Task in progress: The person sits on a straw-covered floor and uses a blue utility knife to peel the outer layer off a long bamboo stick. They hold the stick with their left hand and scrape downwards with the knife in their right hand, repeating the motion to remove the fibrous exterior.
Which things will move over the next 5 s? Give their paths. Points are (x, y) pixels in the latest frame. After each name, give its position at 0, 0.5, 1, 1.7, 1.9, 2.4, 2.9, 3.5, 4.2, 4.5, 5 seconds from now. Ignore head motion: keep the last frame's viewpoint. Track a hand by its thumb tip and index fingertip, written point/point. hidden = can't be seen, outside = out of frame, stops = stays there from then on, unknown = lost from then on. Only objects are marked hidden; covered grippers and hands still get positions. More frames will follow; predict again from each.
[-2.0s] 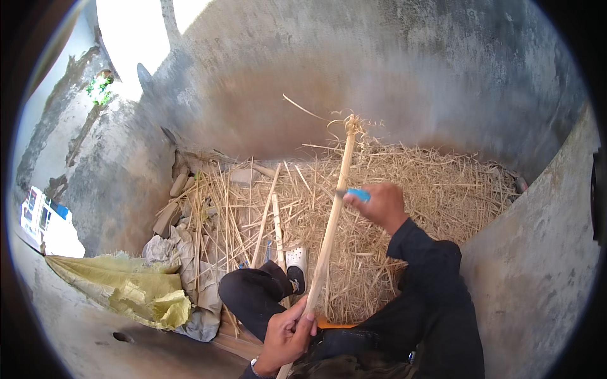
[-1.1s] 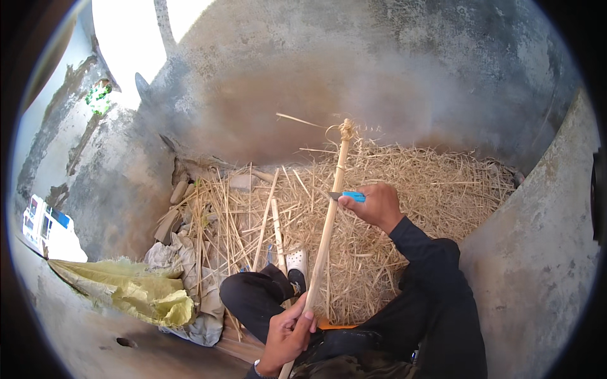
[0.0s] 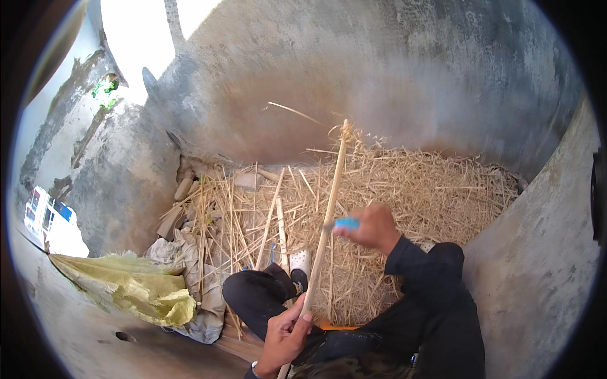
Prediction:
long bamboo stick: (323, 241) (331, 236) (336, 238) (349, 242) (329, 239) (331, 236) (339, 238) (344, 238) (334, 240) (325, 237) (334, 240)
blue utility knife: (346, 224) (358, 197) (369, 180) (390, 165) (342, 242) (353, 210) (370, 181) (384, 158) (362, 198) (347, 240) (366, 177)
left hand: (310, 315)/(308, 292) (318, 318)/(317, 294) (319, 320)/(317, 295) (322, 329)/(322, 307) (310, 319)/(310, 295) (314, 319)/(311, 295) (316, 323)/(315, 300) (319, 321)/(319, 298) (311, 316)/(320, 301) (302, 314)/(315, 301) (307, 314)/(320, 301)
right hand: (334, 233)/(358, 229) (347, 196)/(371, 203) (353, 186)/(374, 198) (372, 165)/(392, 180) (330, 252)/(353, 245) (341, 220)/(363, 219) (356, 190)/(377, 199) (369, 160)/(393, 172) (348, 203)/(369, 210) (335, 245)/(360, 236) (348, 191)/(370, 202)

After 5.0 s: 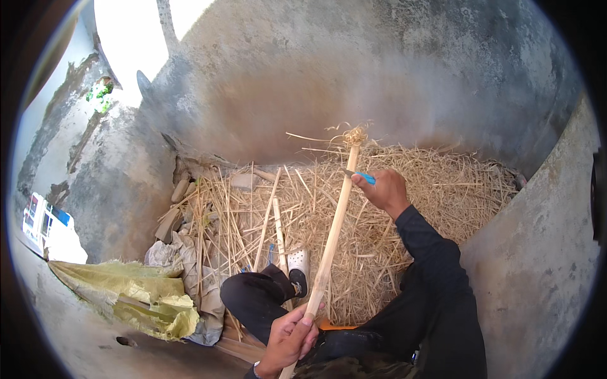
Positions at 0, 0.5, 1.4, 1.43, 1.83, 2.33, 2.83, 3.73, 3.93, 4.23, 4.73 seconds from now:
long bamboo stick: (332, 243) (325, 242) (331, 238) (331, 239) (349, 243) (329, 242) (346, 241) (326, 240) (339, 242) (331, 241) (329, 241)
blue utility knife: (364, 177) (358, 187) (363, 181) (362, 187) (392, 155) (361, 192) (392, 157) (347, 213) (378, 171) (353, 207) (355, 201)
left hand: (307, 317)/(320, 304) (306, 318)/(320, 306) (310, 319)/(319, 306) (311, 319)/(319, 306) (319, 331)/(328, 318) (311, 323)/(318, 307) (318, 333)/(324, 316) (312, 324)/(316, 305) (316, 331)/(320, 312) (313, 329)/(314, 308) (311, 325)/(312, 303)
right hand: (346, 192)/(368, 202) (349, 191)/(374, 195) (347, 195)/(371, 200) (347, 197)/(371, 201) (375, 152)/(394, 164) (344, 203)/(367, 206) (374, 154)/(389, 170) (342, 210)/(365, 211) (362, 178)/(381, 188) (343, 207)/(364, 209) (346, 200)/(372, 204)

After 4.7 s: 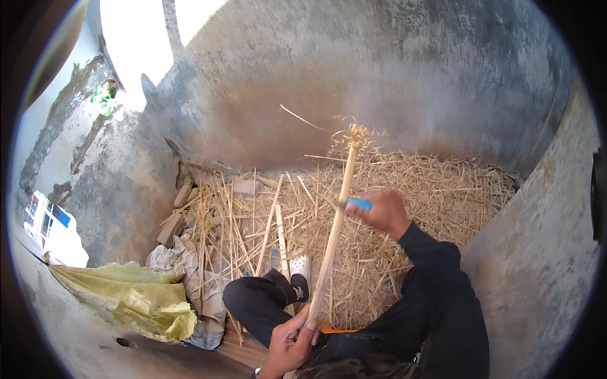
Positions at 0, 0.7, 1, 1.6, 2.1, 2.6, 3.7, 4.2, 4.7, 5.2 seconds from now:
long bamboo stick: (333, 242) (341, 241) (339, 242) (338, 242) (348, 252) (308, 237) (312, 198) (368, 218) (382, 223) (380, 221)
blue utility knife: (358, 204) (372, 181) (375, 181) (359, 205) (391, 163) (371, 202) (393, 181) (419, 165) (431, 157) (418, 157)
left hand: (315, 324)/(317, 303) (317, 326)/(318, 305) (317, 325)/(318, 304) (319, 333)/(319, 312) (325, 331)/(327, 311) (305, 264)/(307, 247) (340, 188)/(346, 182) (327, 276)/(314, 257) (319, 328)/(317, 322) (329, 306)/(344, 305)
right hand: (349, 203)/(375, 207) (358, 185)/(376, 194) (357, 187)/(377, 199) (354, 199)/(368, 203) (380, 161)/(394, 165) (354, 197)/(379, 214) (383, 167)/(371, 182) (414, 152)/(403, 171) (425, 141)/(417, 158) (412, 144)/(407, 164)

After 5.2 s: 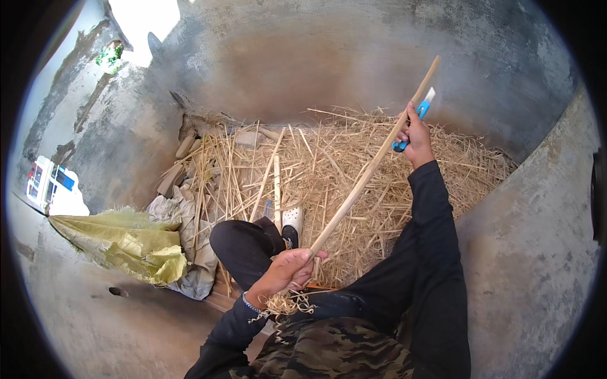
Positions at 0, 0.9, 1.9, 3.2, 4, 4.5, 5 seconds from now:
long bamboo stick: (370, 171) (310, 173) (288, 161) (300, 164) (309, 169) (308, 167) (315, 179)
blue utility knife: (417, 116) (318, 216) (325, 192) (322, 203) (326, 186) (314, 212) (339, 168)
left hand: (309, 252)/(325, 255) (299, 248)/(301, 238) (276, 243)/(285, 234) (283, 249)/(296, 240) (291, 260)/(296, 249) (290, 260)/(295, 248) (287, 278)/(294, 267)
right hand: (413, 101)/(405, 120) (308, 226)/(337, 213) (314, 199)/(342, 195) (308, 208)/(339, 202) (310, 202)/(338, 196) (307, 210)/(333, 204) (326, 172)/(352, 175)

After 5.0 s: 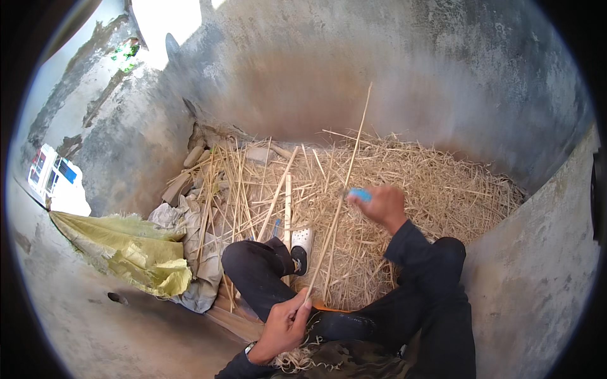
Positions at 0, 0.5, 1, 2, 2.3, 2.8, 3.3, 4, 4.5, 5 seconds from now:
long bamboo stick: (340, 207) (332, 197) (333, 190) (335, 197) (351, 208) (331, 198) (332, 199) (329, 188) (334, 197) (332, 190)
blue utility knife: (359, 195) (342, 228) (343, 218) (349, 210) (389, 163) (345, 211) (335, 231) (339, 218) (340, 221) (344, 223)
left hand: (308, 303)/(314, 292) (300, 285)/(314, 278) (309, 280)/(318, 270) (310, 285)/(315, 276) (311, 303)/(316, 291) (304, 279)/(317, 272) (307, 287)/(311, 278) (306, 275)/(308, 263) (308, 284)/(311, 272) (308, 276)/(314, 268)
right hand: (348, 199)/(371, 202) (334, 227)/(360, 225) (328, 236)/(355, 225) (334, 223)/(361, 222) (368, 167)/(387, 182) (330, 224)/(357, 224) (325, 236)/(349, 230) (324, 235)/(349, 227) (333, 219)/(360, 217) (334, 228)/(360, 223)

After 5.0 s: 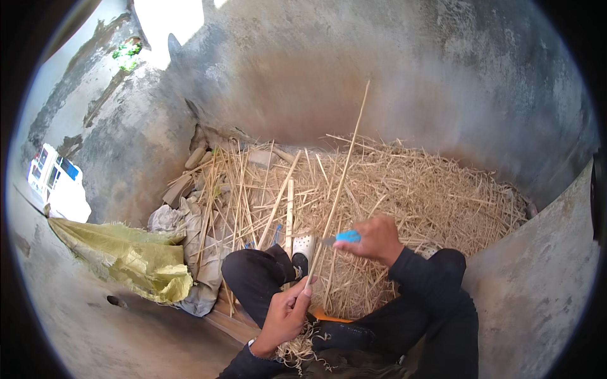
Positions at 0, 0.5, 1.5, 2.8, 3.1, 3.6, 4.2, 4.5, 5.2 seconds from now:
long bamboo stick: (335, 204) (340, 203) (351, 211) (358, 216) (350, 201) (342, 197) (337, 206) (340, 210) (348, 211)
blue utility knife: (346, 237) (347, 232) (360, 221) (386, 200) (356, 228) (342, 246) (352, 214) (343, 236) (374, 191)
left hand: (308, 292)/(315, 282) (314, 296)/(317, 284) (305, 316)/(308, 302) (300, 308)/(315, 302) (311, 287)/(326, 282) (312, 286)/(323, 278) (316, 286)/(327, 279) (314, 291)/(325, 284) (309, 309)/(316, 298)
right hand: (335, 242)/(362, 236) (336, 242)/(363, 238) (360, 211)/(380, 215) (375, 206)/(390, 210) (341, 243)/(368, 237) (336, 244)/(362, 238) (344, 215)/(368, 216) (338, 229)/(362, 229) (363, 191)/(382, 193)

